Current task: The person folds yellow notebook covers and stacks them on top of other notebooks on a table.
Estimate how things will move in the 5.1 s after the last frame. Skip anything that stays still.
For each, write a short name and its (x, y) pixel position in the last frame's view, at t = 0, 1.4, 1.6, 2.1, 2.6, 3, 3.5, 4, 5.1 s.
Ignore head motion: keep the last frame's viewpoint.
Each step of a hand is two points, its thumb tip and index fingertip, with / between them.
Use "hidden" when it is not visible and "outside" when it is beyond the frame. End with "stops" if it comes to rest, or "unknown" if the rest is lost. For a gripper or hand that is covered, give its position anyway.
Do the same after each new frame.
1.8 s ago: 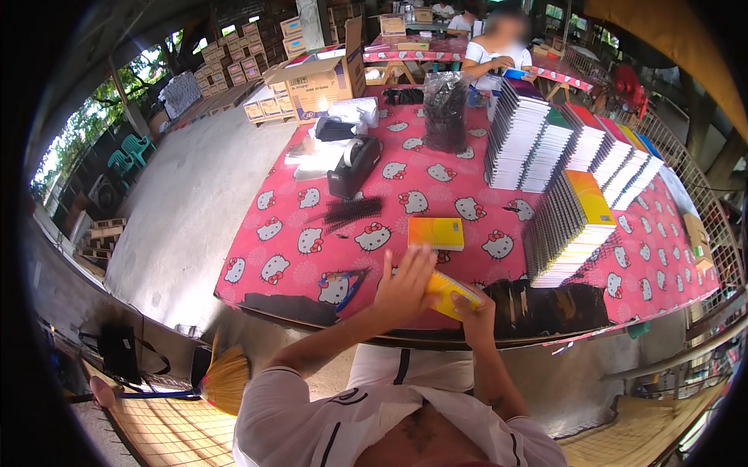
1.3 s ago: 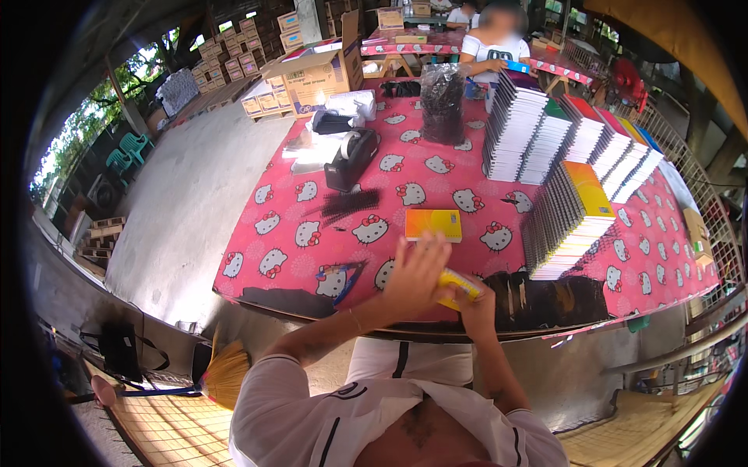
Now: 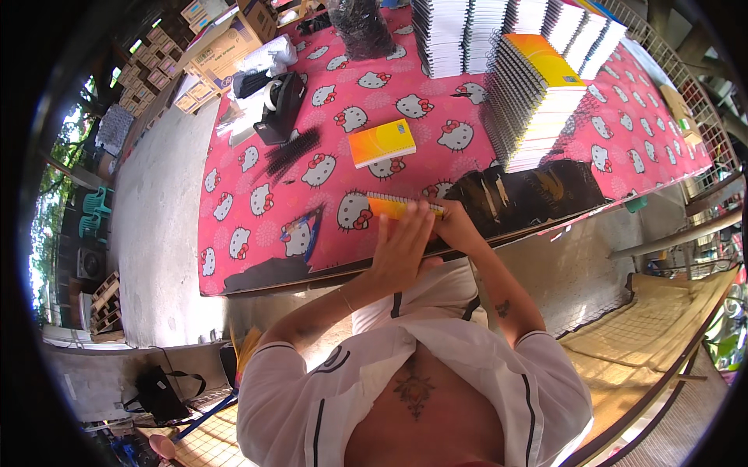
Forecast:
yellow-orange notebook: (403, 208) (565, 38) (545, 59) stops
yellow-orange notebook: (381, 142) (381, 142) (380, 142) (379, 141) (390, 142) (417, 192) (416, 190) (415, 181) (421, 204)
left hand: (440, 242)/(430, 203) (557, 13)/outside (526, 31)/(520, 19) (381, 163)/(382, 153) (371, 148)/(374, 136) (401, 186)/(401, 177) (398, 179)/(394, 166) (403, 187)/(379, 163) (397, 216)/(397, 185)
right hand: (421, 219)/(416, 203) (580, 38)/(580, 19) (549, 57)/(554, 46) (444, 114)/(447, 77) (413, 161)/(421, 137) (425, 190)/(425, 177) (426, 184)/(437, 185) (428, 178)/(435, 178) (429, 205)/(433, 184)

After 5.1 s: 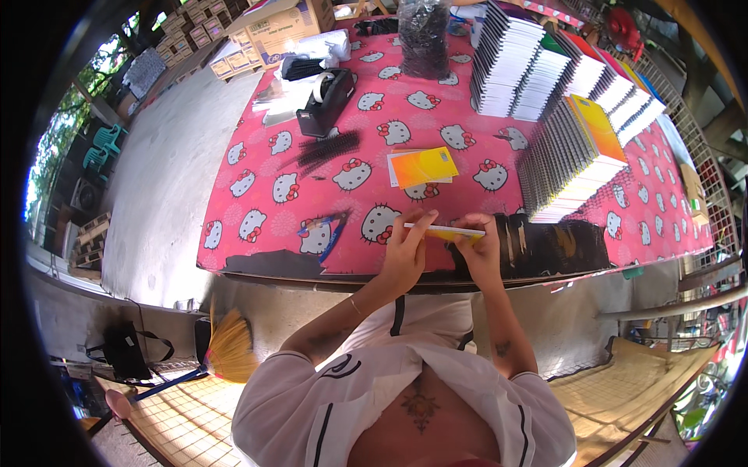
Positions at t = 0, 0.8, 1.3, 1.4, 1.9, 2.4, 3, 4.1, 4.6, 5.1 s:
left hand: (421, 239)/(430, 210) (401, 213)/(402, 201) (402, 216)/(402, 210) (401, 213)/(399, 209) (424, 224)/(424, 190) (421, 230)/(419, 218) (434, 240)/(421, 191) (446, 248)/(450, 204) (456, 264)/(451, 218) (448, 235)/(449, 228)
right hand: (454, 236)/(463, 217) (457, 234)/(455, 223) (457, 233)/(453, 224) (456, 234)/(453, 224) (455, 236)/(452, 226) (454, 241)/(453, 231) (454, 233)/(452, 220) (445, 238)/(441, 227) (444, 239)/(441, 227) (464, 242)/(463, 229)

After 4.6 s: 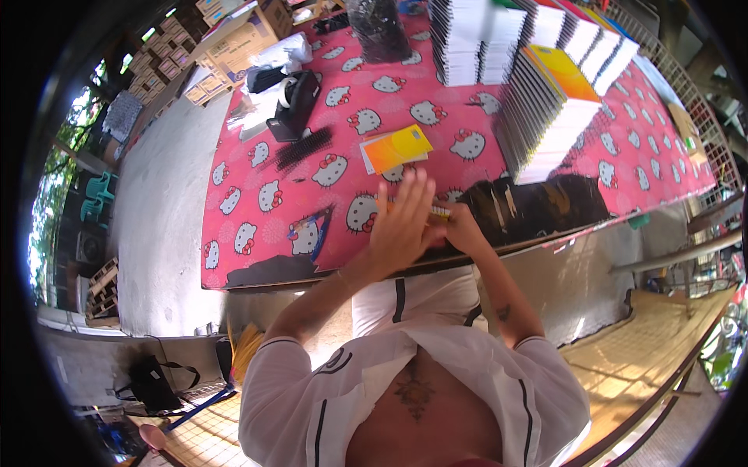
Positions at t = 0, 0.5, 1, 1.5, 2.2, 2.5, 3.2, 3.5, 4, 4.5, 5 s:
yellow-orange notebook: (421, 210) (423, 217) (431, 196) (557, 72) stops
yellow-orange notebook: (396, 148) (396, 148) (396, 148) (396, 148) (416, 162) (427, 201) (433, 205) stops
left hand: (445, 240)/(431, 195) (430, 212)/(430, 206) (426, 200)/(430, 183) (534, 77)/(549, 69) (395, 169)/(400, 159) (417, 210)/(411, 179) (370, 176)/(363, 159) (374, 192)/(370, 171) (384, 203)/(380, 189) (391, 205)/(392, 193) (395, 198)/(399, 183)
right hand: (430, 218)/(425, 206) (448, 217)/(444, 203) (459, 197)/(468, 178) (578, 101)/(581, 81) (447, 185)/(456, 153) (430, 203)/(437, 181) (440, 208)/(439, 200) stops

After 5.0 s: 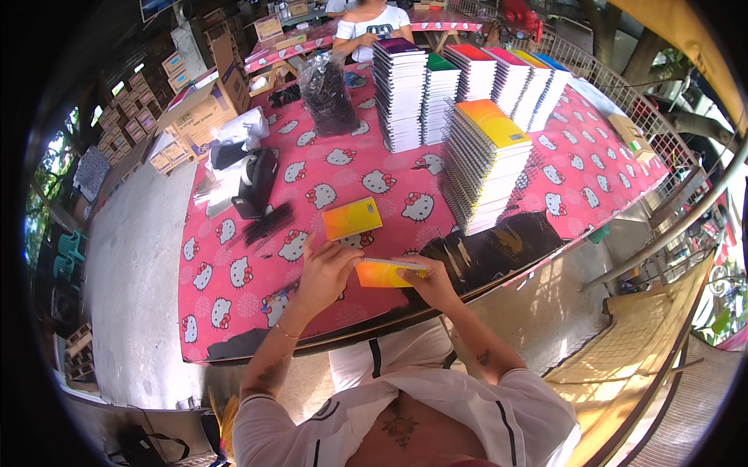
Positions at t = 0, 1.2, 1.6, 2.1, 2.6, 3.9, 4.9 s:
yellow-orange notebook: (390, 273) (388, 280) (396, 271) (400, 273) (386, 270) (395, 273) (499, 102)
left hand: (357, 267)/(358, 253) (377, 272)/(351, 236) (399, 297)/(380, 255) (398, 279)/(388, 257) (418, 303)/(401, 260) (402, 269)/(403, 260) (490, 85)/(488, 69)
right hand: (400, 273)/(395, 262) (392, 273)/(386, 263) (400, 271)/(395, 253) (397, 279)/(391, 269) (397, 272)/(394, 266) (417, 272)/(414, 263) (519, 111)/(519, 90)

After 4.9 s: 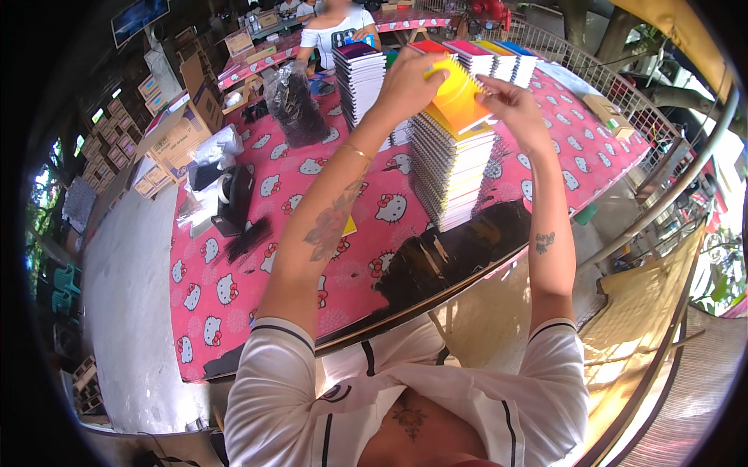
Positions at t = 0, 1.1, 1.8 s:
yellow-orange notebook: (457, 97) (456, 112) (456, 112)
yellow-orange notebook: (348, 225) (367, 274) (365, 277)
left hand: (446, 81)/(444, 65) (325, 243)/(323, 229) (362, 278)/(353, 258)
right hand: (478, 103)/(478, 82) (382, 272)/(381, 260) (379, 276)/(383, 261)

